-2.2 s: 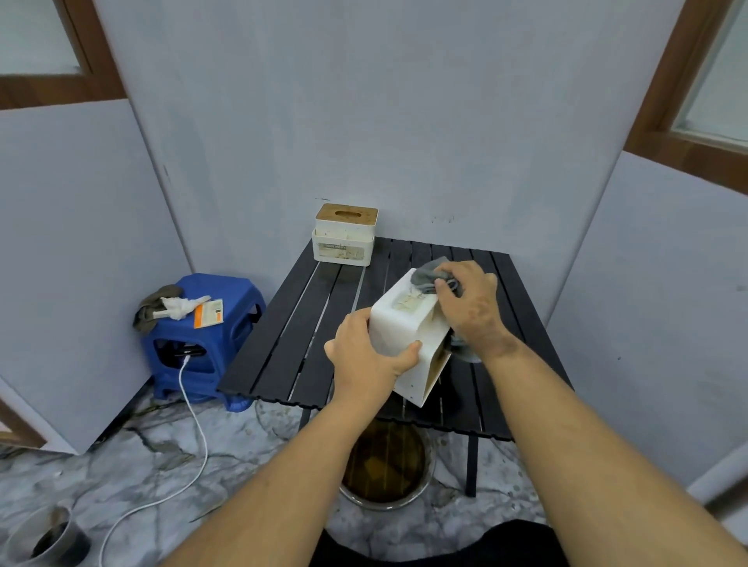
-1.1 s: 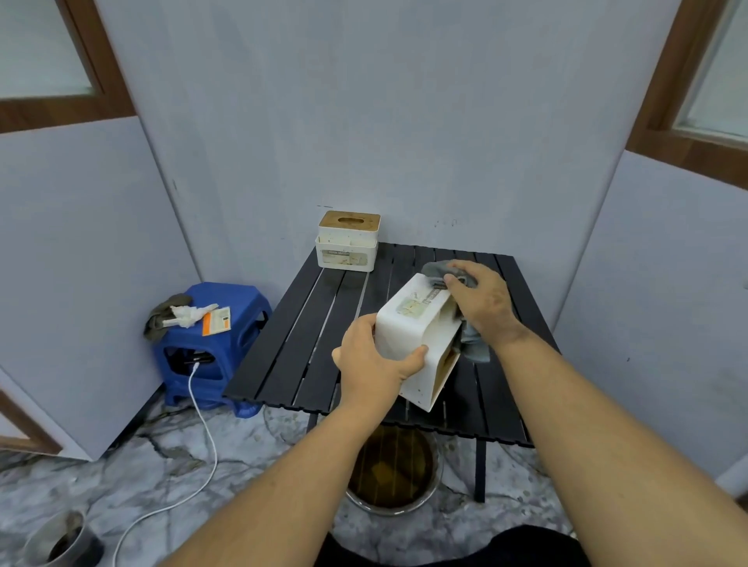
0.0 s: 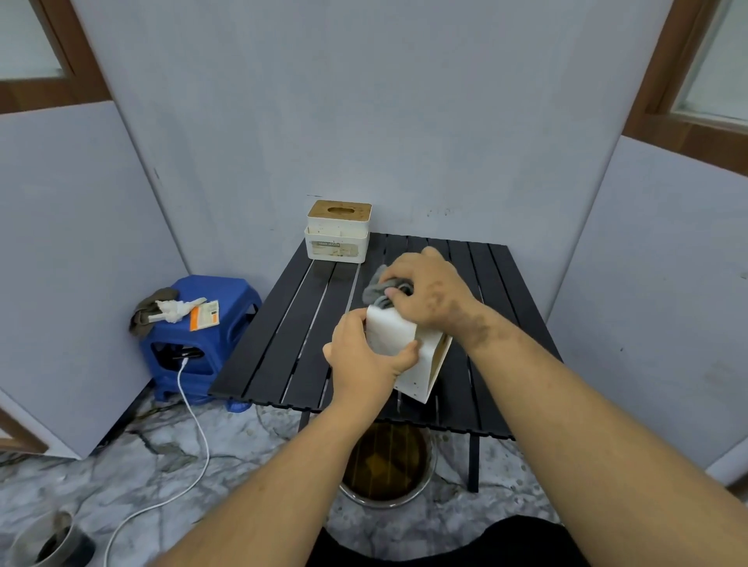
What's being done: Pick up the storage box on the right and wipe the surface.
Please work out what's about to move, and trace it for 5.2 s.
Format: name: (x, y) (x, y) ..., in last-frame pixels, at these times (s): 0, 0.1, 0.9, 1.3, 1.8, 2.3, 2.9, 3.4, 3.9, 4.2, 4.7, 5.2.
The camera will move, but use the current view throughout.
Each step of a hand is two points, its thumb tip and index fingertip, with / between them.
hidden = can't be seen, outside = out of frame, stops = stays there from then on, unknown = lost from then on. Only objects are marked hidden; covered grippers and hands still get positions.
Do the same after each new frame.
white storage box with wooden lid: (411, 339) (413, 336) (412, 331) (413, 334) (411, 334) (429, 342) (436, 339) (393, 325) (390, 333) (387, 332) (384, 334) (380, 338)
gray-blue cleaning cloth: (387, 290) (399, 273) (457, 326) (463, 340) (463, 355) (480, 383) (486, 375) (433, 303) (383, 328) (426, 307) (377, 318) (384, 298)
left hand: (422, 340)/(382, 318) (422, 341)/(383, 319) (424, 340)/(384, 322) (418, 345)/(382, 311) (356, 296)/(424, 303) (382, 333)/(450, 325) (408, 337)/(459, 296) (378, 342)/(383, 280) (386, 364)/(358, 312) (391, 373)/(358, 326) (397, 374)/(360, 327) (389, 371)/(354, 328)
right hand: (388, 286)/(379, 284) (398, 274)/(390, 270) (450, 330)/(448, 309) (457, 339)/(448, 321) (455, 348)/(448, 329) (473, 366)/(478, 347) (481, 355)/(496, 340) (437, 320)/(432, 301) (398, 346)/(383, 328) (432, 323)/(426, 303) (388, 335)/(379, 313) (391, 306)/(379, 290)

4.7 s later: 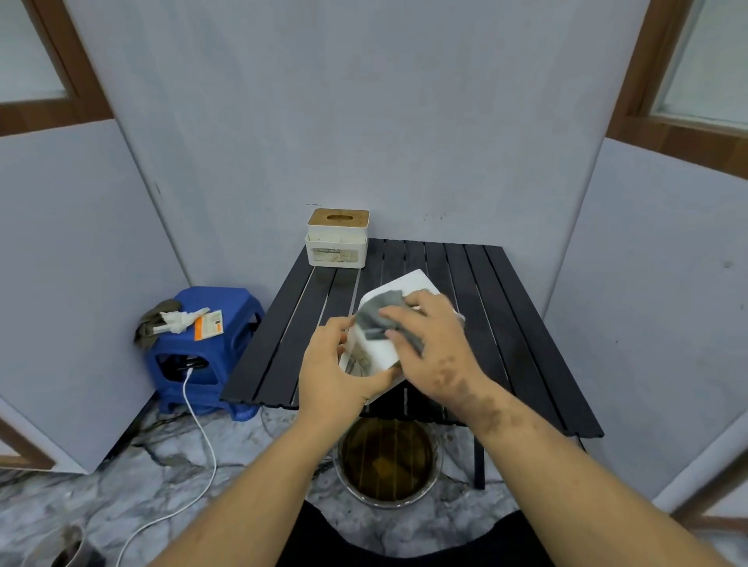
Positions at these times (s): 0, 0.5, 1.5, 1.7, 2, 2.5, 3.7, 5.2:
gray-blue cleaning cloth: (383, 317) (389, 298) (399, 305) (411, 294) (400, 295) (380, 299) (400, 264) (411, 298)
left hand: (405, 368)/(368, 325) (397, 366)/(362, 327) (396, 365)/(362, 324) (395, 368)/(362, 325) (393, 367)/(359, 327) (390, 370)/(356, 327) stops
right hand: (394, 332)/(385, 312) (396, 305)/(384, 290) (378, 324)/(370, 304) (410, 294)/(405, 277) (372, 317)/(364, 296) (380, 302)/(375, 276) (399, 247)/(399, 224) (407, 292)/(406, 275)

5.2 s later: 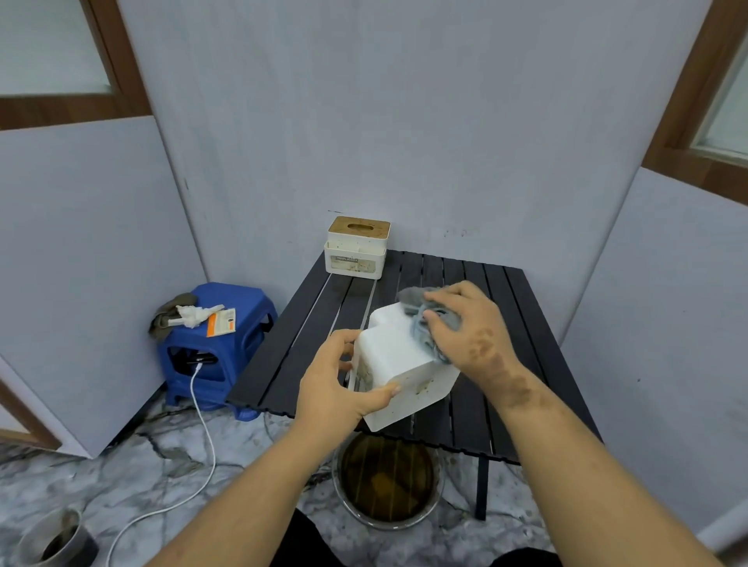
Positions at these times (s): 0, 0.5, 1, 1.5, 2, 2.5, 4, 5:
white storage box with wooden lid: (404, 362) (407, 365) (411, 359) (414, 358) (410, 352) (448, 355) (404, 362) (409, 363)
gray-blue cleaning cloth: (428, 318) (428, 325) (472, 322) (487, 362) (482, 373) (507, 341) (411, 312) (421, 320)
left hand: (396, 392)/(371, 343) (396, 392)/(371, 345) (390, 377)/(366, 334) (458, 350)/(427, 305) (450, 353)/(436, 305) (441, 385)/(428, 297) (408, 391)/(375, 326) (410, 393)/(381, 328)
right hand: (424, 312)/(424, 294) (424, 321)/(421, 297) (479, 307)/(472, 301) (496, 343)/(494, 331) (469, 362)/(476, 334) (495, 329)/(499, 303) (407, 305)/(397, 294) (419, 311)/(411, 301)

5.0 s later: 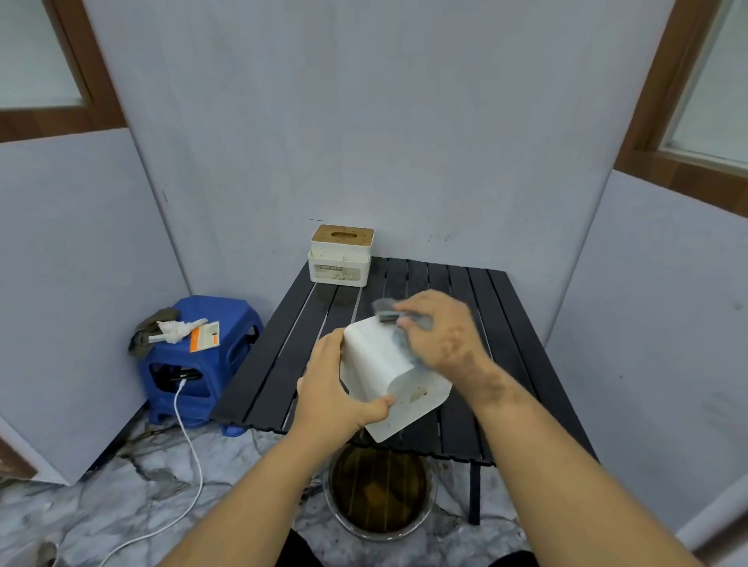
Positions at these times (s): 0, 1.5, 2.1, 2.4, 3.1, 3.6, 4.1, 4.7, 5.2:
white storage box with wooden lid: (394, 373) (412, 369) (419, 347) (393, 353) (387, 372) (390, 374) (386, 376) (390, 374) (390, 372)
gray-blue cleaning cloth: (404, 329) (494, 410) (495, 411) (495, 409) (404, 350) (368, 358) (399, 340) (379, 307) (415, 330)
left hand: (396, 403)/(364, 338) (447, 367)/(409, 303) (402, 369)/(419, 290) (367, 382)/(358, 297) (379, 408)/(345, 335) (381, 409)/(344, 337) (389, 408)/(349, 336) stops
right hand: (402, 319)/(394, 309) (496, 401)/(492, 393) (497, 401)/(492, 389) (497, 401)/(493, 390) (407, 333)/(398, 325) (371, 342)/(362, 333) (386, 312)/(374, 311) (384, 291)/(377, 279) (411, 322)/(410, 314)

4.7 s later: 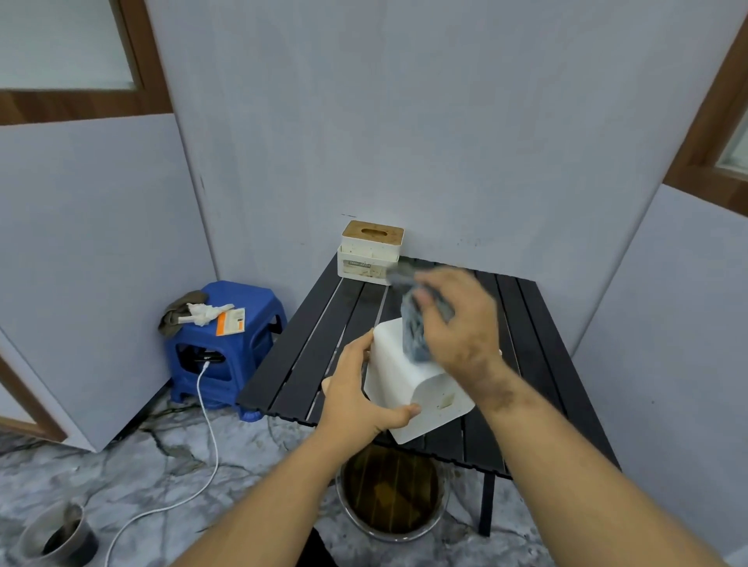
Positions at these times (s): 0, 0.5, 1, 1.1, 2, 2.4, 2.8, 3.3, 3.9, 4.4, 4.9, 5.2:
white storage box with wooden lid: (421, 376) (421, 374) (430, 376) (421, 376) (428, 375) (440, 375) (446, 376) (446, 377) (423, 365) (408, 362) (414, 364) (422, 380)
gray-blue cleaning cloth: (416, 309) (449, 334) (388, 348) (428, 324) (459, 328) (509, 340) (516, 409) (516, 410) (517, 409) (463, 343) (474, 352) (480, 369)
left hand: (418, 410)/(382, 335) (421, 412)/(383, 334) (422, 408)/(386, 343) (422, 409)/(386, 335) (422, 409)/(386, 331) (423, 407)/(391, 331) (445, 397)/(386, 299) (482, 371)/(456, 314) (387, 387)/(416, 303) (399, 391)/(413, 300) (402, 396)/(418, 303) (403, 425)/(421, 319)
right hand: (423, 292)/(417, 280) (446, 326)/(444, 318) (385, 343)/(374, 331) (423, 313)/(418, 305) (457, 322)/(454, 313) (505, 330)/(501, 335) (522, 408)/(520, 395) (524, 406)/(520, 395) (525, 409)/(522, 395) (461, 341)/(459, 326) (472, 336)/(468, 322) (473, 345)/(466, 335)

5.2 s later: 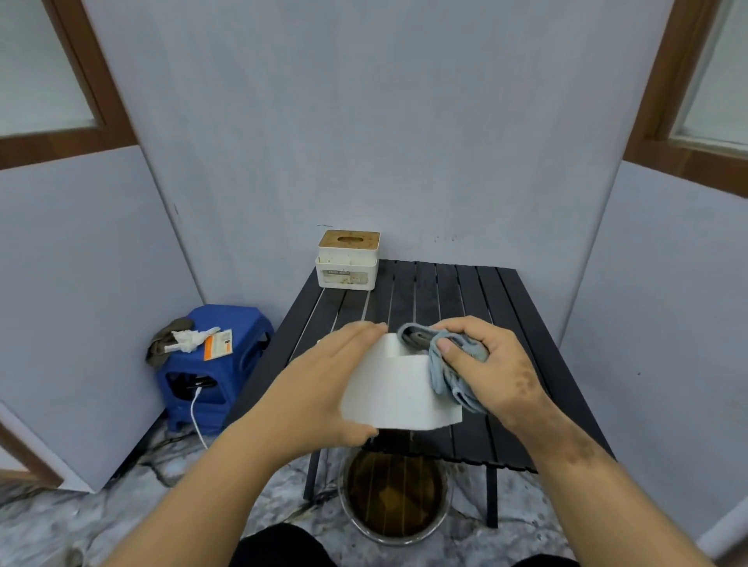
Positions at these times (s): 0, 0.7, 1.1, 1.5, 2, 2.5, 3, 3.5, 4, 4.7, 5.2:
white storage box with wooden lid: (394, 381) (401, 426) (391, 425) (395, 429) (384, 410) (385, 423) (390, 406) (401, 342) (406, 374) (375, 369) (369, 373)
gray-blue cleaning cloth: (449, 364) (432, 390) (413, 393) (429, 400) (391, 356) (365, 364) (452, 360) (489, 385) (487, 370) (399, 342) (384, 328)
left hand: (380, 428)/(386, 322) (383, 469)/(411, 406) (375, 466)/(397, 407) (381, 465)/(404, 414) (368, 453)/(375, 368) (370, 455)/(391, 403) (378, 457)/(394, 378) (391, 363)/(370, 284) (384, 361)/(368, 314) (355, 356)/(332, 338) (357, 363)/(325, 343)
right hand: (441, 341)/(432, 332) (412, 384)/(401, 377) (391, 386)/(375, 380) (413, 395)/(394, 384) (370, 354)/(352, 348) (358, 362)/(339, 355) (445, 344)/(428, 351) (495, 363)/(484, 351) (495, 346)/(488, 330) (395, 355)/(393, 327) (393, 335)/(384, 304)

